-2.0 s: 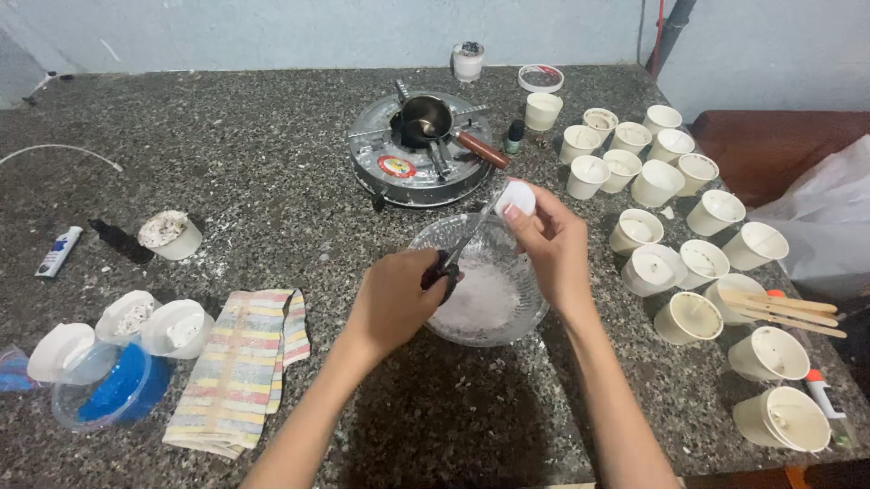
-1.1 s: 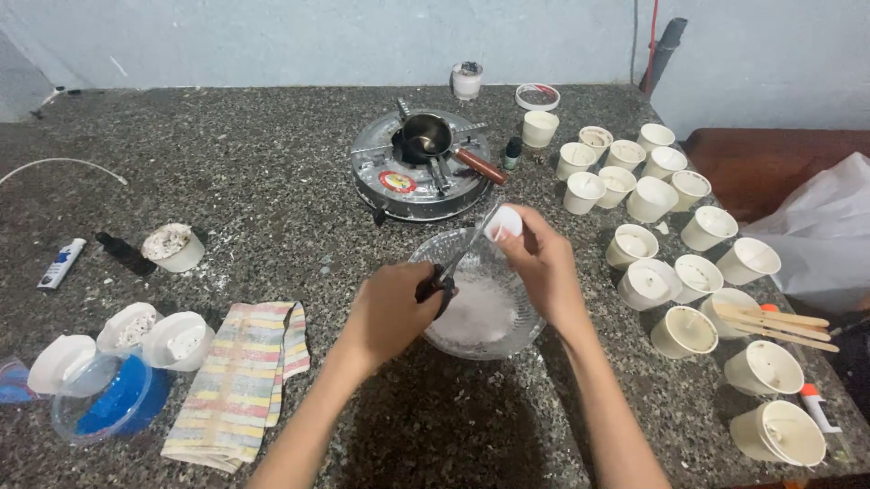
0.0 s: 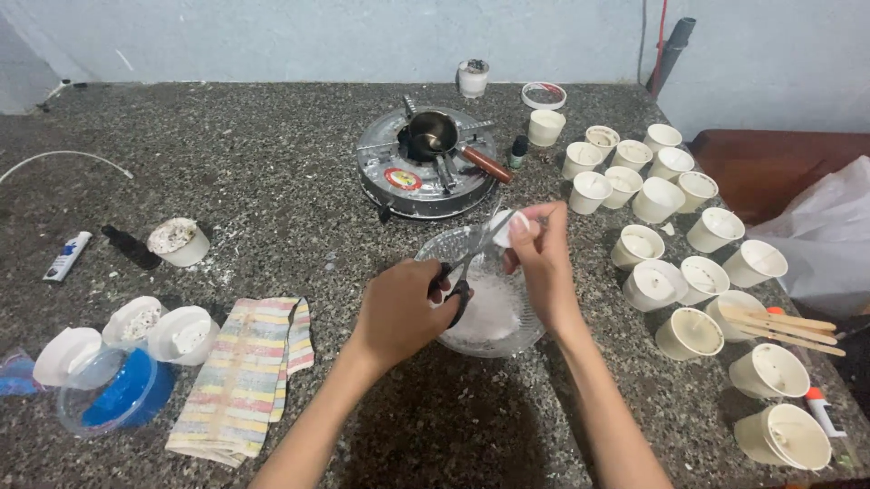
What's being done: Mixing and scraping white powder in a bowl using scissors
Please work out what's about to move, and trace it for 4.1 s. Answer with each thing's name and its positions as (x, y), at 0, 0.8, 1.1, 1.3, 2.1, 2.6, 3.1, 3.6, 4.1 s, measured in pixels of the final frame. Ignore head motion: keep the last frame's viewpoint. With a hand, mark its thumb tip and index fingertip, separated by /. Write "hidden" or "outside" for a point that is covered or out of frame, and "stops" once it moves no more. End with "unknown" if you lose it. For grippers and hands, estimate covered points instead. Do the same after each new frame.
black-handled scissors: (465, 259) (466, 260) (463, 263) (465, 263) (466, 260) (466, 260) (458, 258) (460, 260) (427, 220)
left hand: (460, 294)/(444, 292) (457, 296)/(446, 293) (451, 293)/(443, 290) (458, 299)/(448, 299) (455, 297)/(444, 298) (458, 295)/(444, 296) (449, 293)/(442, 289) (452, 292)/(441, 291) (426, 264)/(426, 271)
right hand: (517, 218)/(522, 215) (514, 214)/(516, 208) (523, 214)/(526, 207) (519, 212)/(522, 204) (520, 218)/(518, 202) (512, 219)/(507, 195) (517, 221)/(522, 200) (487, 250)/(492, 219) (455, 289)/(458, 278)

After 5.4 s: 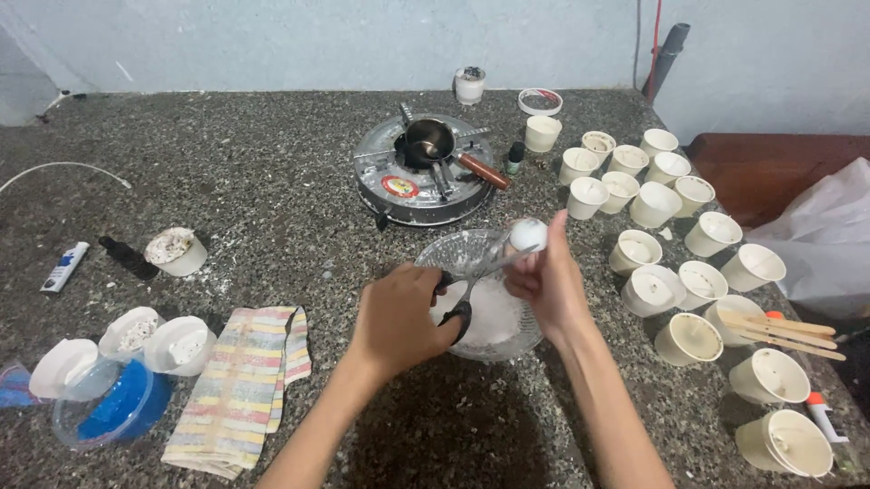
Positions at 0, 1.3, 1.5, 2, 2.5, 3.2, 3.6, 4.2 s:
black-handled scissors: (474, 276) (468, 275) (469, 268) (473, 273) (458, 270) (466, 272) stops
small white wax candle: (527, 236) (523, 229) (514, 227) (513, 234) (511, 235) (511, 242) (528, 239) (515, 242)
left hand: (461, 316)/(440, 298) (451, 302)/(436, 304) (458, 307)/(439, 295) (460, 309)/(444, 305) (445, 298)/(436, 295) (456, 313)/(443, 295) (455, 317)/(446, 310) (450, 311)/(444, 305)
right hand: (572, 211)/(515, 253) (554, 213)/(515, 213) (543, 215)/(512, 204) (537, 217)/(506, 212) (528, 223)/(506, 227) (532, 221)/(496, 229) (545, 219)/(519, 230) (530, 219)/(511, 257)

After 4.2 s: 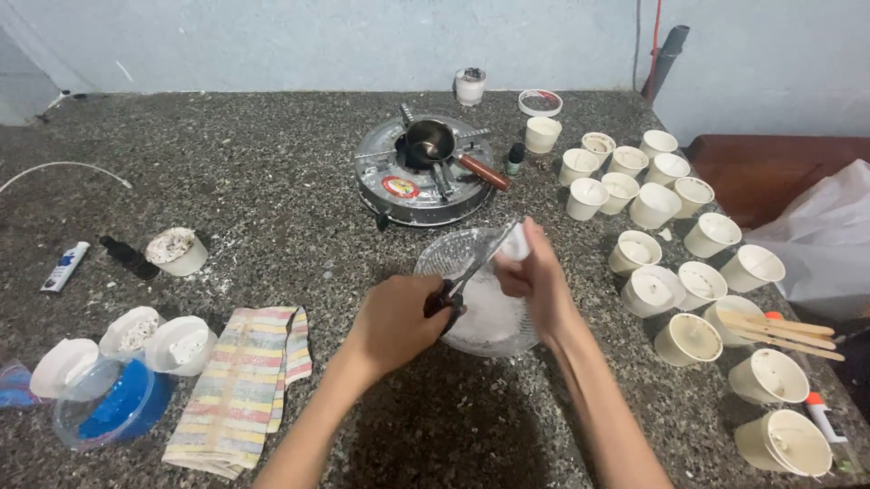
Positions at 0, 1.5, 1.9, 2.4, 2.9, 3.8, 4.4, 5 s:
small white wax candle: (515, 242) (532, 229) (540, 227) (533, 232) (541, 236) (523, 233) (517, 224) (511, 233)
left hand: (450, 311)/(445, 305) (457, 314)/(443, 315) (464, 316)/(446, 311) (461, 319)/(445, 317) (460, 319)/(450, 327) (457, 312)/(447, 307) (450, 303)/(439, 298) (449, 297)/(440, 299)
right hand: (531, 219)/(511, 257) (567, 219)/(529, 214) (585, 206)/(523, 246) (558, 223)/(533, 215) (567, 212)/(529, 220) (556, 214)/(527, 215) (542, 219)/(516, 202) (521, 232)/(524, 216)

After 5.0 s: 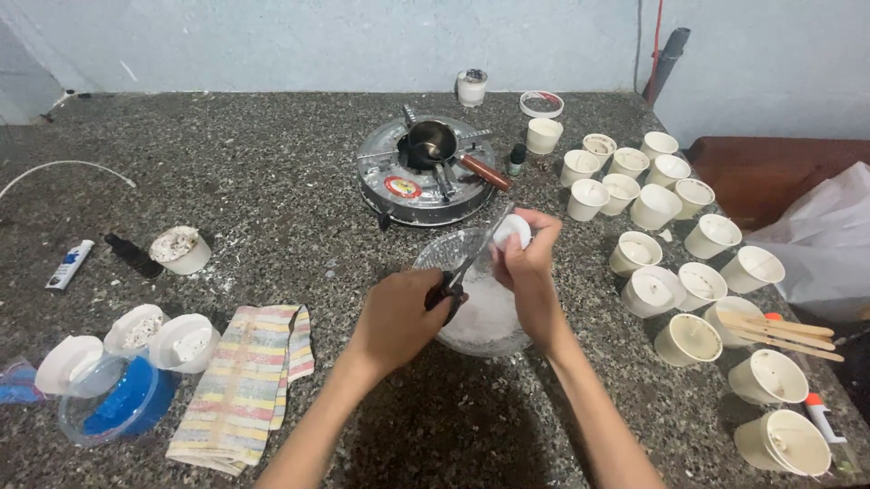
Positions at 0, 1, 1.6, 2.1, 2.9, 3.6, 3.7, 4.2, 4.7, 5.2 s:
black-handled scissors: (464, 268) (472, 276) (470, 277) (465, 272) (468, 278) stops
small white wax candle: (511, 234) (518, 234) (517, 237) (521, 229) (517, 237) (532, 233) stops
left hand: (449, 297)/(441, 299) (459, 312)/(449, 315) (455, 313)/(452, 310) (453, 305)/(451, 307) (452, 310)/(448, 323) (464, 315)/(456, 332) (465, 317)/(451, 320) (455, 315)/(454, 318) stops
right hand: (521, 232)/(524, 217) (544, 219)/(528, 216) (540, 223)/(519, 222) (581, 210)/(516, 210) (539, 222)/(512, 220) (540, 230)/(535, 214) (541, 231)/(543, 216) (557, 221)/(533, 213) (555, 218)/(529, 208) (565, 216)/(531, 211)

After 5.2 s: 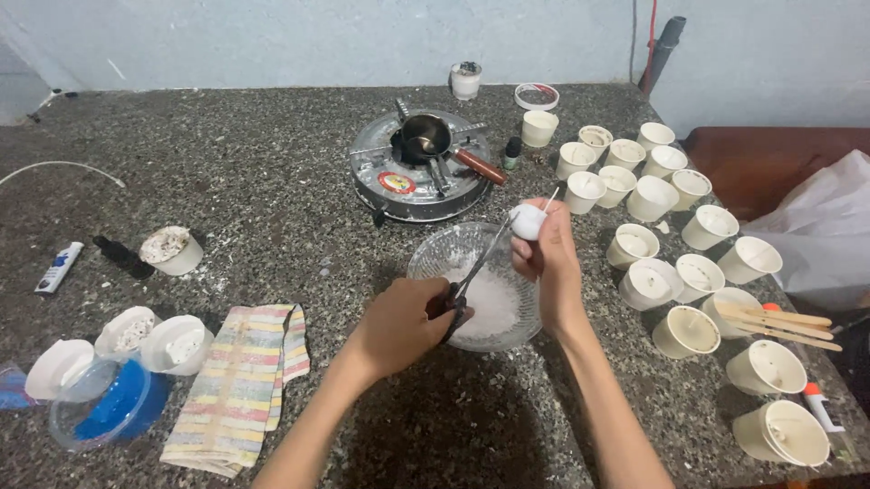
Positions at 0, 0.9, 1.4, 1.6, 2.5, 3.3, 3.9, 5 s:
right hand: (562, 210)/(527, 205) (557, 211)/(511, 201) (549, 220)/(510, 222) (543, 220)/(503, 226) (551, 209)/(516, 214) (545, 211)/(527, 216) (551, 208)/(520, 210) (571, 212)/(528, 213)

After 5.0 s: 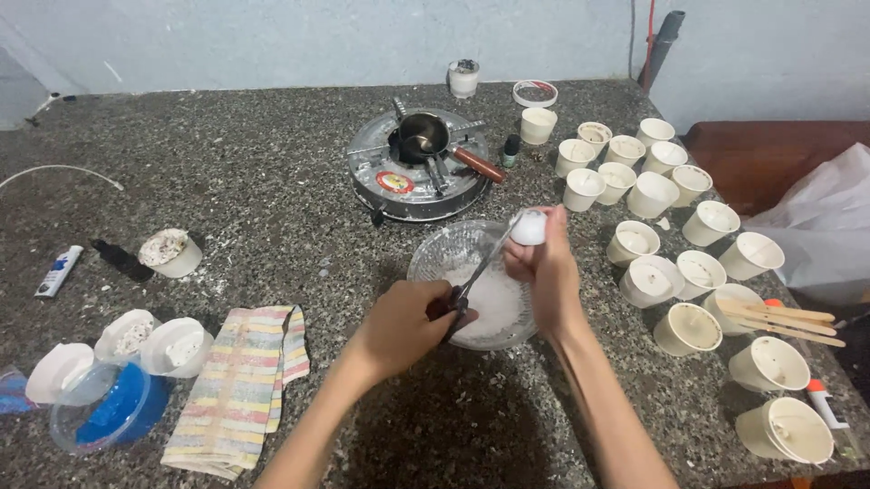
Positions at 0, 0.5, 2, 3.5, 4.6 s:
right hand: (568, 209)/(525, 211) (562, 208)/(525, 214) (553, 206)/(532, 224) (562, 205)/(529, 214) (552, 213)/(507, 213)

